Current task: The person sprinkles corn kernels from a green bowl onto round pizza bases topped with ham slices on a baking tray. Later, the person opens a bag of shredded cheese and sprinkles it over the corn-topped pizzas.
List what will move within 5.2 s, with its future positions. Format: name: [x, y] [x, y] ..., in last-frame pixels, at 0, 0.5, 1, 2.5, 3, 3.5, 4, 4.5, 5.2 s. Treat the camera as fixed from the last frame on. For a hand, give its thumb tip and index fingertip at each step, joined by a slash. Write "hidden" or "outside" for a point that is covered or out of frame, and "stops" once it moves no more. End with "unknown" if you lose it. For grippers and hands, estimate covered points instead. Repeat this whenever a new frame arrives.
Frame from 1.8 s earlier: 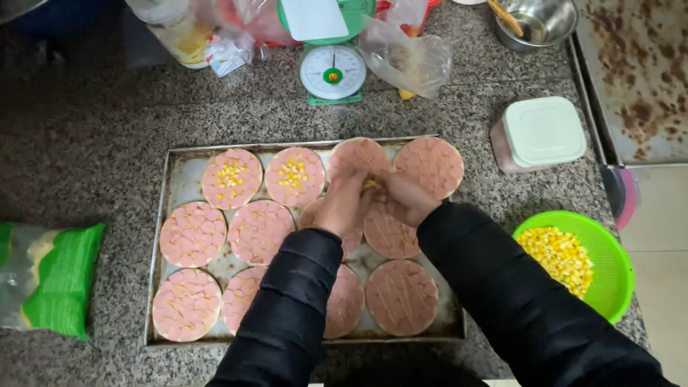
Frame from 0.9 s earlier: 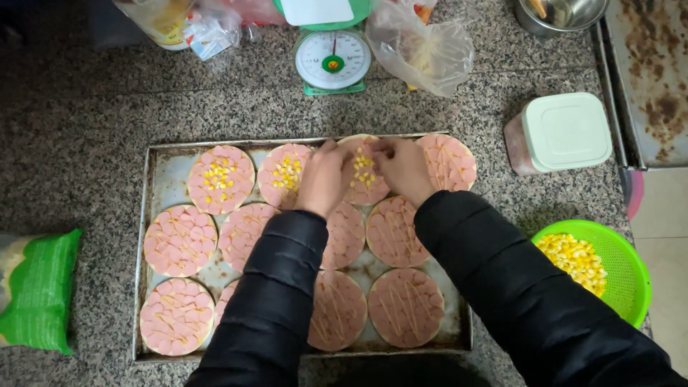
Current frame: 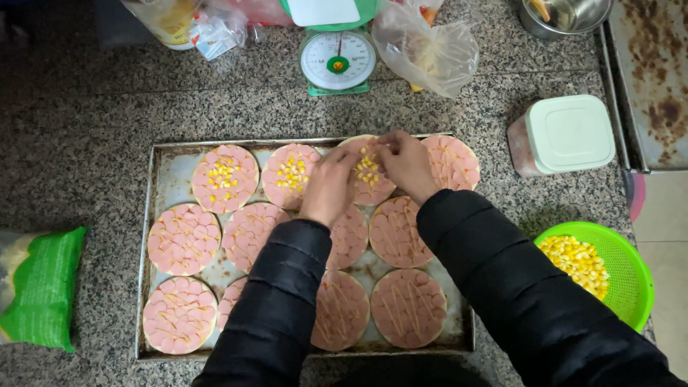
green plastic colander bowl: [593, 276] [593, 276] [593, 276] [571, 289] [566, 285] [595, 287] stops
handful of corn kernels: hidden hidden hidden [587, 272] [582, 278] [564, 287] [561, 294] [529, 265] [487, 226]
left hand: [354, 171]/[362, 160] [344, 177]/[345, 163] [347, 178]/[353, 159] [524, 296]/[499, 252] [506, 283]/[494, 255] [569, 295]/[571, 275] [581, 288]/[575, 285] outside [496, 247]/[497, 223]
right hand: [378, 149]/[378, 144] [366, 147]/[360, 143] [433, 153]/[423, 149] [588, 250]/[578, 256] [593, 262]/[562, 259] [576, 266]/[552, 262] [575, 273]/[556, 271] [581, 282]/[563, 276] [491, 203]/[473, 212]

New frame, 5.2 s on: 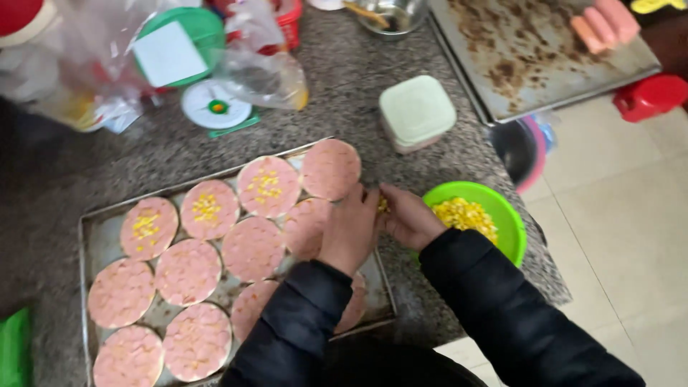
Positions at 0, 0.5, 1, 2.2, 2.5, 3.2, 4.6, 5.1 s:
green plastic colander bowl: [473, 227] [473, 227] [473, 227] [473, 227] [473, 227] [473, 227] [461, 237] [461, 236]
handful of corn kernels: [382, 204] [331, 172] [336, 172] [331, 167] [329, 168] [327, 166] stops
left hand: [381, 218]/[374, 198] [337, 175]/[338, 165] [334, 158]/[337, 151] [330, 169]/[336, 161] [312, 174]/[319, 168] [320, 184]/[324, 169] [418, 243]/[394, 215] [414, 250]/[398, 221]
right hand: [378, 183]/[367, 196] [339, 165]/[348, 171] [342, 153]/[341, 149] [338, 158]/[342, 156] [348, 157]/[348, 154] [351, 155]/[348, 156] [447, 234]/[470, 235] [440, 240]/[440, 247]

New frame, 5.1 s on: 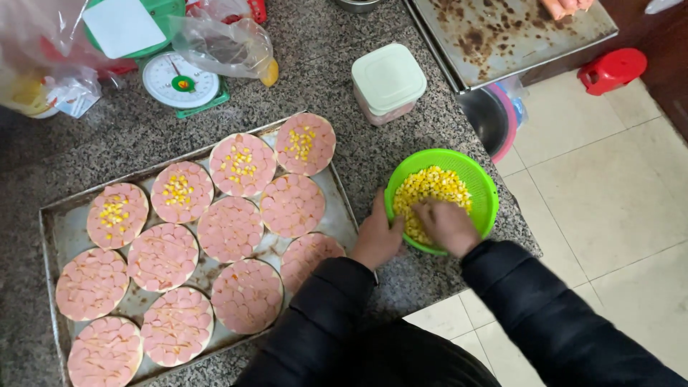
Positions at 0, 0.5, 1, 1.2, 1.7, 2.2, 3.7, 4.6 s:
handful of corn kernels: hidden [459, 198] [432, 205] [372, 219] [203, 262] [91, 282] [95, 275] [97, 273]
left hand: [396, 214]/[379, 189] [394, 213]/[381, 193] [395, 216]/[390, 198] [378, 222]/[360, 196] [202, 276]/[191, 261] [81, 286]/[84, 271] [79, 289]/[83, 281] [79, 294]/[83, 276]
right hand: [420, 205]/[422, 213] [456, 171]/[440, 188] [425, 185]/[418, 194] [360, 198]/[349, 209] [198, 245]/[196, 260] [104, 273]/[114, 269] [115, 261]/[116, 257] [128, 262]/[131, 258]

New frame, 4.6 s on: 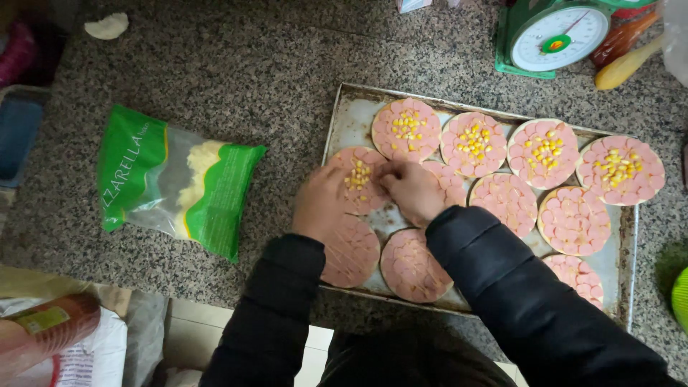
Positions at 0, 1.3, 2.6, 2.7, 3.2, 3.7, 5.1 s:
green plastic colander bowl: [681, 299] [681, 299] outside outside stops
handful of corn kernels: hidden hidden hidden hidden hidden outside [424, 188]
left hand: [343, 186]/[351, 172] [479, 223]/[485, 214] outside outside [672, 308]/[648, 283] outside/[680, 292] [428, 178]/[435, 170]
right hand: [379, 179]/[374, 175] [519, 217]/[506, 222] [670, 284]/[652, 282] outside/[674, 291] outside outside [432, 174]/[427, 169]

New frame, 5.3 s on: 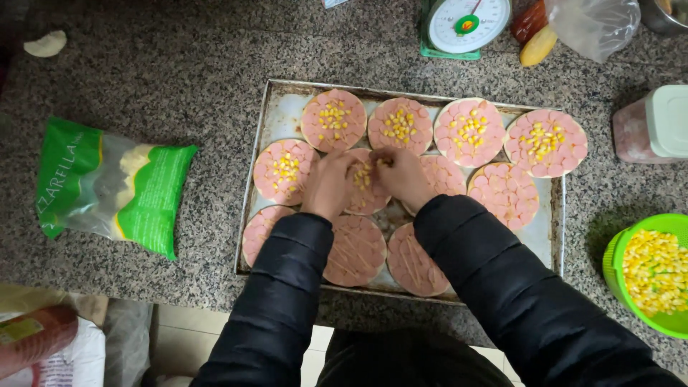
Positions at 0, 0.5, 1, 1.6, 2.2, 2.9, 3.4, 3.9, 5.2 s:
green plastic colander bowl: [658, 275] [658, 275] [658, 275] [658, 275] [658, 275] [658, 275] [658, 275] [658, 275] [676, 275]
left hand: [355, 168]/[360, 161] [357, 164]/[359, 160] [350, 186]/[353, 185] [344, 168]/[360, 158] [367, 190]/[364, 185] [353, 182]/[358, 163] [354, 184]/[358, 170] [382, 191]/[389, 177] [606, 266]/[588, 240]
right hand: [378, 162]/[369, 157] [378, 180]/[372, 174] [370, 188]/[364, 179] [376, 165]/[363, 157] [363, 180]/[359, 177] [377, 164]/[373, 164] [397, 163]/[393, 172] [451, 185]/[439, 190] [655, 237]/[634, 233]

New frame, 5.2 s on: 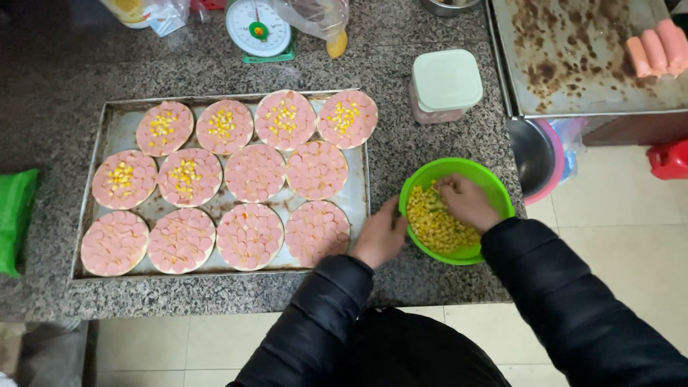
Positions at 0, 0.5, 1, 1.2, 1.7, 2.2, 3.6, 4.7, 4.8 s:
handful of corn kernels: hidden [471, 204] [341, 188] [293, 178] [253, 171] [259, 173] [256, 168] stops
left hand: [405, 215]/[400, 196] [377, 206]/[382, 193] [338, 192]/[332, 161] [295, 188]/[290, 167] [253, 166]/[255, 153] [254, 159]/[264, 147] [239, 171]/[244, 166] [230, 176]/[234, 163] [240, 177]/[245, 164]
right hand: [446, 183]/[441, 184] [461, 186]/[454, 191] [333, 155]/[319, 176] [282, 164]/[282, 174] [261, 173]/[265, 172] [270, 160]/[267, 155] [269, 162]/[274, 158] [293, 148]/[290, 144] [299, 147]/[295, 145]

